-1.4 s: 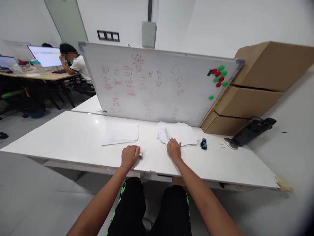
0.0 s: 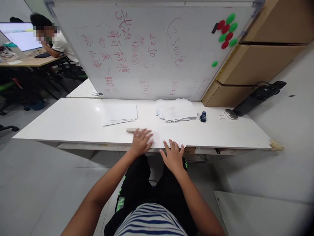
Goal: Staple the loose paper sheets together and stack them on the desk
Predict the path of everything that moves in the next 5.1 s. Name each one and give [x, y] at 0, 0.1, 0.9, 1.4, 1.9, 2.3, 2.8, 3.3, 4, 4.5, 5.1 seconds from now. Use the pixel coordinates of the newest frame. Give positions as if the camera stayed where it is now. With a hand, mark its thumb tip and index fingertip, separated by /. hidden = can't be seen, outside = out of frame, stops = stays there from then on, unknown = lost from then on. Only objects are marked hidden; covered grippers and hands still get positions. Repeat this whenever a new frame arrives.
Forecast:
blank-faced white paper set: [167, 139] [166, 140] [165, 141] [163, 147] [157, 139] [162, 145] [164, 148] [162, 145] [159, 143] stops
beige stapler: [132, 130] [132, 130] [132, 130] [132, 130] [132, 130] [132, 130] [132, 130] [138, 130] [140, 132] stops
left hand: [151, 140]/[153, 133] [160, 150]/[163, 141] [150, 137]/[147, 140] [163, 158]/[164, 145] [145, 137]/[143, 135] [162, 153]/[162, 144] [162, 156]/[164, 147] [136, 126]/[138, 123] [139, 134]/[142, 129] stops
right hand: [163, 148]/[164, 141] [169, 148]/[168, 142] [180, 153]/[177, 154] [171, 156]/[171, 163] [176, 152]/[171, 158] [181, 149]/[171, 154] [175, 152]/[175, 153] [175, 155]/[175, 155] [171, 152]/[171, 152] stops

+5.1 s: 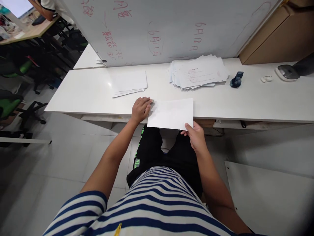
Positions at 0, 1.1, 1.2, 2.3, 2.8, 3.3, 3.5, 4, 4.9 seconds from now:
blank-faced white paper set: [171, 113] [172, 113] [174, 113] [183, 117] [149, 80] [133, 81] [129, 82] stops
red-stamped paper set: [203, 71] [203, 71] [203, 71] [203, 71] [203, 71] [203, 71] [203, 71] [200, 73] [184, 107]
beige stapler: [151, 102] [152, 102] [152, 102] [151, 103] hidden hidden hidden [151, 101] [144, 101]
right hand: [185, 123]/[184, 123] [187, 124]/[186, 124] [189, 124]/[188, 124] [200, 128]/[201, 127] [168, 89]/[172, 88] unknown

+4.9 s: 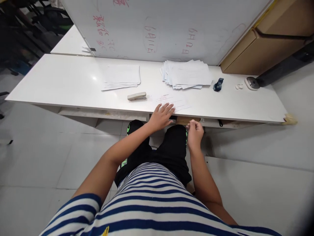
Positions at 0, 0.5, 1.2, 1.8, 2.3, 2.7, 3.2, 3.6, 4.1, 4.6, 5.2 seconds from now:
red-stamped paper set: [174, 106] [172, 114] [169, 119] [164, 114] [171, 119] [168, 122] [170, 112] [171, 97] [176, 101] [165, 112] [167, 110]
beige stapler: [137, 96] [137, 96] [137, 96] [137, 96] [137, 96] [137, 96] [137, 96] [137, 96] [137, 96] [143, 98] [143, 98]
left hand: [169, 119]/[172, 111] [163, 122]/[164, 123] [170, 127]/[172, 115] [141, 101]/[137, 98] [171, 128]/[168, 116] [152, 118]/[147, 112] [155, 115]/[155, 112] [159, 100]/[158, 99] [153, 95]/[152, 96] [147, 88]/[147, 84] [145, 89]/[146, 85]
right hand: [192, 120]/[188, 122] [193, 121]/[181, 122] [181, 124]/[178, 123] [185, 125]/[181, 125] unknown

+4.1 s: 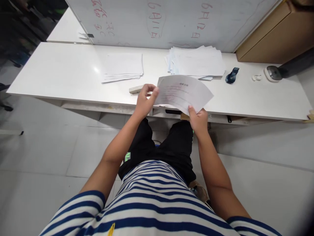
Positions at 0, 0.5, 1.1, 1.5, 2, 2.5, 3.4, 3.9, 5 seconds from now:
red-stamped paper set: [183, 94] [171, 106] [173, 103] [170, 103] [169, 103] [169, 103] [178, 112] [186, 119] [118, 54]
beige stapler: [137, 89] [147, 90] [147, 91] hidden hidden hidden [148, 91] [148, 91] hidden
left hand: [157, 87]/[157, 89] [151, 79]/[150, 74] [148, 80]/[149, 75] [152, 82]/[151, 76] [152, 84]/[151, 79] [152, 84]/[151, 80] [149, 85]/[150, 79] [149, 85]/[151, 80] [150, 85]/[151, 85]
right hand: [189, 105]/[188, 106] [179, 112]/[178, 114] [180, 110]/[181, 110] [178, 109]/[178, 109] [176, 109]/[177, 109] [177, 110]/[177, 109] [189, 119]/[190, 120] [198, 125]/[198, 124] [135, 60]/[137, 60]

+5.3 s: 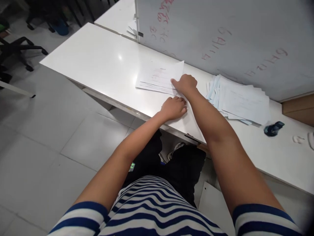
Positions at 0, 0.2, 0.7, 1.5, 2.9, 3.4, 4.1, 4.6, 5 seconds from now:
black-text paper set: [244, 104] [244, 104] [245, 106] [209, 130] [202, 145] [204, 139] [202, 142] [198, 144] [200, 146]
left hand: [186, 108]/[185, 106] [186, 107]/[185, 107] [185, 106]/[185, 106] [193, 108]/[192, 105] [199, 148]/[200, 145] [200, 131]/[185, 136] [200, 158]/[199, 139] [177, 132]/[172, 128] [190, 147]/[188, 141]

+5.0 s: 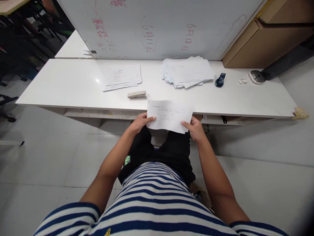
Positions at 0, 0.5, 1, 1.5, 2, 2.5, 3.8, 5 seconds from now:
black-text paper set: [169, 116] [170, 93] [172, 96] [169, 110] [163, 110] [163, 110] [164, 109] [173, 81]
beige stapler: [137, 94] [137, 94] [137, 94] [144, 95] stops
left hand: [156, 117]/[156, 115] [156, 100]/[155, 95] [156, 102]/[156, 98] [144, 97]/[143, 90] [139, 101]/[144, 92] stops
right hand: [182, 121]/[182, 116] [178, 102]/[180, 97] [181, 104]/[181, 104] [179, 114]/[179, 110] [173, 112]/[173, 109] [173, 112]/[173, 109] [174, 111]/[173, 108] [179, 88]/[180, 86]

